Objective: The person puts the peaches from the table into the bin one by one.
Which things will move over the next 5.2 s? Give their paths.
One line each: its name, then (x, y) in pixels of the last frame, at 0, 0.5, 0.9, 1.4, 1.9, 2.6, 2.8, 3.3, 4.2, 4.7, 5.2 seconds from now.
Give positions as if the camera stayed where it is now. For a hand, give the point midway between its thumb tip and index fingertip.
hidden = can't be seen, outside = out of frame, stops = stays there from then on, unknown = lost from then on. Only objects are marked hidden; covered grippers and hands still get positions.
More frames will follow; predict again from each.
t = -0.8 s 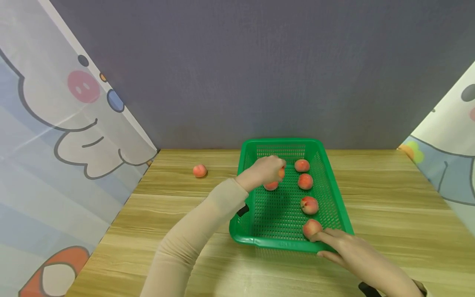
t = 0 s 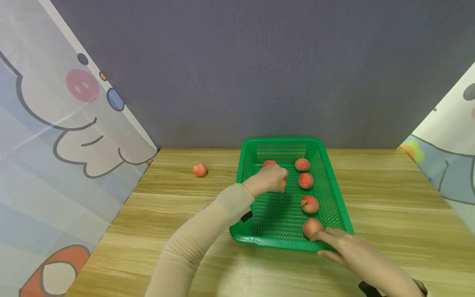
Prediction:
red and yellow peach: (282, 184) (283, 191) hidden hidden hidden hidden hidden hidden (275, 204) stops
left hand: (286, 189) (284, 197) (282, 201) (282, 202) (282, 205) (281, 205) (281, 205) (281, 206) (281, 204) (284, 202) (287, 196)

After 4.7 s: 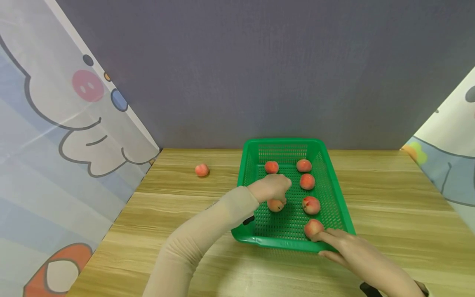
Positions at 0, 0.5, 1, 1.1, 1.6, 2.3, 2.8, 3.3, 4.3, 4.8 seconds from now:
left hand: (286, 202) (289, 197) (279, 183) (276, 179) (250, 165) (218, 159) (208, 163) (204, 166) (204, 169) (204, 171)

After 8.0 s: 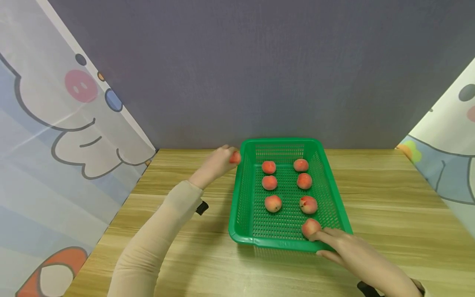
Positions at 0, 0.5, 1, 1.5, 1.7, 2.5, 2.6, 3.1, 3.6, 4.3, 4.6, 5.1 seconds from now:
small pink peach: (235, 158) (247, 159) (262, 171) (270, 186) (273, 192) (277, 213) (277, 215) (277, 221) (276, 225) (275, 227) (273, 229) (271, 229)
left hand: (236, 158) (249, 161) (265, 176) (269, 191) (274, 198) (278, 216) (278, 217) (280, 223) (281, 230) (281, 232) (280, 235) (279, 237)

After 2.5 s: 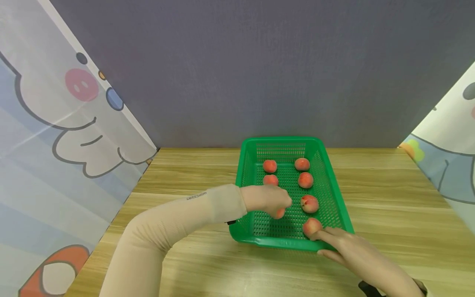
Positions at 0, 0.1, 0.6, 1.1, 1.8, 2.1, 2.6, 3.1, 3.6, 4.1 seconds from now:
small pink peach: (278, 212) (277, 214) (278, 220) (277, 224) (275, 226) (273, 228) (272, 228) stops
left hand: (279, 215) (279, 217) (281, 222) (282, 229) (281, 231) (281, 234) (279, 236) stops

